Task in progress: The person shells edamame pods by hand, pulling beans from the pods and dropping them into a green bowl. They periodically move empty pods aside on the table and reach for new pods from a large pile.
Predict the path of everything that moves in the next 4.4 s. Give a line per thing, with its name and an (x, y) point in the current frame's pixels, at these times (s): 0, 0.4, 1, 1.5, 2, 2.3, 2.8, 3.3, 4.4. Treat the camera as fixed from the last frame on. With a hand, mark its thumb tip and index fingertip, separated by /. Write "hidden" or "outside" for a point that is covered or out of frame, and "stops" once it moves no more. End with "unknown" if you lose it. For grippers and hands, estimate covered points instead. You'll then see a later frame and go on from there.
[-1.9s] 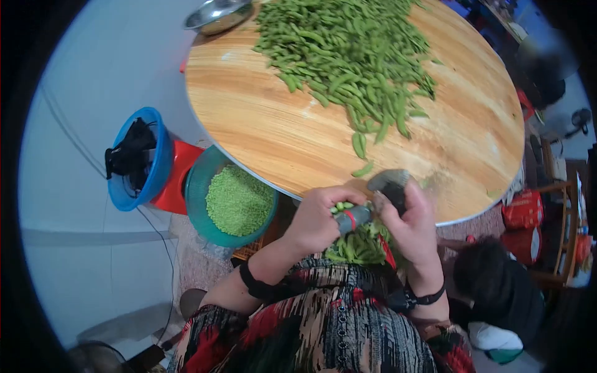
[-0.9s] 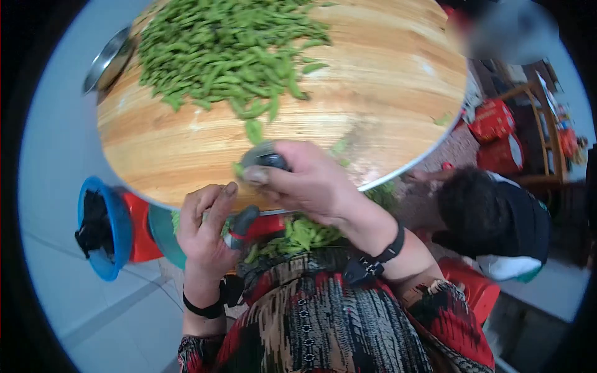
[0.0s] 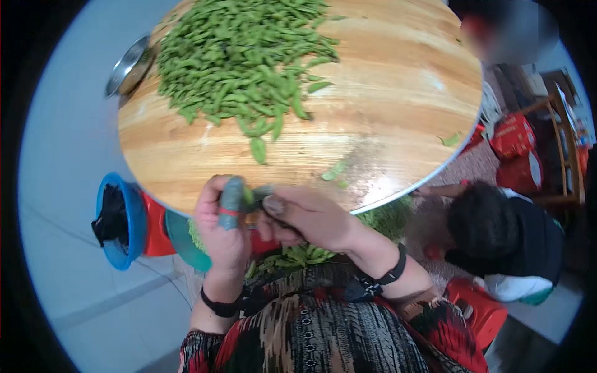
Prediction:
green edamame pod: (248, 195) (257, 198) (256, 182) hidden hidden hidden hidden hidden hidden
green edamame pod: (261, 149) (261, 149) (261, 149) (261, 149) (269, 157) (274, 162) (276, 164) (281, 176) (306, 177)
left hand: (233, 189)/(233, 183) (245, 193)/(242, 188) (263, 197)/(261, 189) (241, 192)/(249, 171) (271, 225)/(276, 203) (265, 181)/(259, 158) (261, 160)/(261, 156) (268, 176)/(271, 172) (280, 213)/(290, 199)
right hand: (265, 204)/(268, 226) (276, 199)/(272, 216) (272, 189)/(270, 198) (254, 163)/(253, 146) (280, 151)/(287, 141) (266, 160)/(264, 166) (283, 165)/(282, 189) (288, 168)/(281, 183) (319, 127)/(325, 118)

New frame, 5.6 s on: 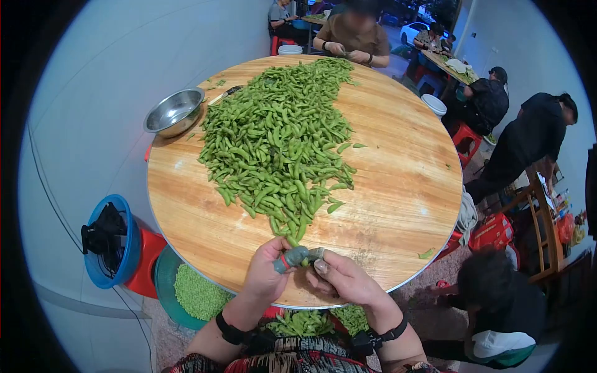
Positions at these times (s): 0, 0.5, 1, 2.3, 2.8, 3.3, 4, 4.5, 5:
green edamame pod: (305, 261) (304, 255) (305, 242) (327, 278) (310, 278) hidden hidden hidden hidden
green edamame pod: hidden hidden hidden hidden hidden hidden (287, 277) (303, 273) (308, 256)
left hand: (297, 255)/(293, 251) (313, 263)/(312, 258) (314, 254)/(308, 238) (316, 269)/(318, 265) (301, 280)/(308, 261) (185, 273)/(182, 258) (290, 282)/(290, 265) (300, 263)/(302, 263) (318, 268)/(314, 262)
right hand: (316, 262)/(310, 277) (316, 267)/(312, 277) (322, 255)/(317, 258) (329, 250)/(328, 245) (317, 259)/(315, 252) (306, 284)/(305, 276) (296, 275)/(294, 271) (315, 273)/(308, 281) (320, 267)/(316, 268)

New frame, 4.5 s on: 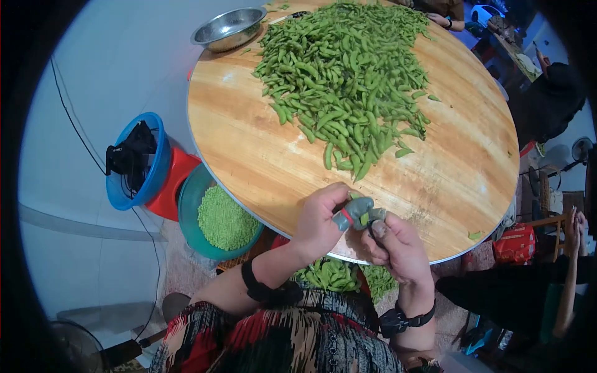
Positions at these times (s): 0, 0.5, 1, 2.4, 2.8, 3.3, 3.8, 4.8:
green edamame pod: (364, 219) (374, 201) (378, 202) (364, 255) (368, 249) (374, 242) (355, 253) (355, 253)
flat green edamame pod: (404, 153) (404, 153) (404, 153) (404, 153) (404, 153) (404, 153) (401, 147) (373, 225)
handful of shelled beans: hidden hidden hidden hidden (368, 219) (350, 217) (333, 215) (341, 207)
left hand: (362, 206)/(362, 206) (383, 217)/(378, 209) (370, 215)/(378, 206) (371, 229)/(366, 232) (392, 231)/(387, 223) (370, 230)/(382, 228) (355, 220)/(364, 215) (370, 217)/(374, 214)
right hand: (378, 222)/(366, 231) (384, 216)/(378, 217) (384, 217)/(381, 221) (374, 242)/(367, 240) (391, 237)/(390, 232) (463, 227)/(468, 228) (399, 153)/(414, 154) (382, 224)/(371, 230)

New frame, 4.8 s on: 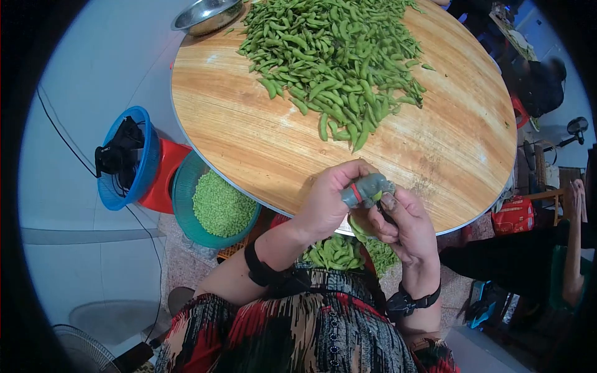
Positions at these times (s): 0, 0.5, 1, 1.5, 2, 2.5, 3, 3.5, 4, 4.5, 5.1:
flat green edamame pod: (377, 196) (372, 163) (363, 197) hidden hidden hidden hidden hidden hidden hidden hidden
green edamame pod: hidden hidden hidden (376, 182) (372, 194) (384, 179) (385, 199) (386, 217) hidden hidden hidden
green edamame pod: hidden hidden hidden (389, 141) (389, 141) (389, 141) (389, 141) (390, 137) (386, 152) (381, 169) (382, 174)
handful of shelled beans: (342, 178) (347, 174) (348, 176) (350, 179) (351, 182) (363, 183) (345, 177) (328, 172) hidden hidden hidden
left hand: (375, 187)/(378, 184) (368, 182)/(370, 172) (351, 181)/(365, 175) (371, 179)/(374, 171) (376, 182)/(379, 179) (386, 189)/(388, 183) (333, 156)/(354, 153) (334, 147)/(343, 141) (372, 171)/(381, 154) (379, 150)/(382, 153) (379, 154)/(381, 166)
right hand: (387, 194)/(376, 201) (393, 173)/(384, 185) (394, 133)/(401, 127) (390, 184)/(389, 187) (388, 197)/(379, 207) (389, 194)/(383, 193) (363, 181)/(365, 171) (382, 150)/(399, 145) (385, 169)/(380, 171) (390, 174)/(377, 189) (388, 179)/(379, 186)

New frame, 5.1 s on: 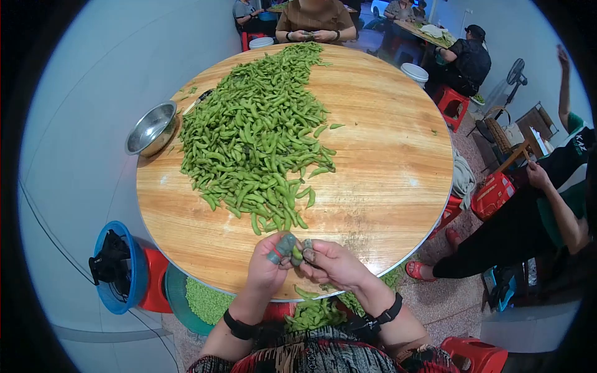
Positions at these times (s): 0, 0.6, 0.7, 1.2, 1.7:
green edamame pod: (297, 252) (302, 239) (306, 240) (304, 262) (294, 293)
left hand: (289, 238)/(295, 246) (301, 249)/(301, 237) (300, 246)/(304, 231) (304, 252)/(302, 248) (305, 272)/(296, 265)
right hand: (306, 252)/(301, 260) (315, 251)/(317, 256) (314, 249)/(319, 250) (312, 260)/(319, 259) (306, 270)/(307, 274)

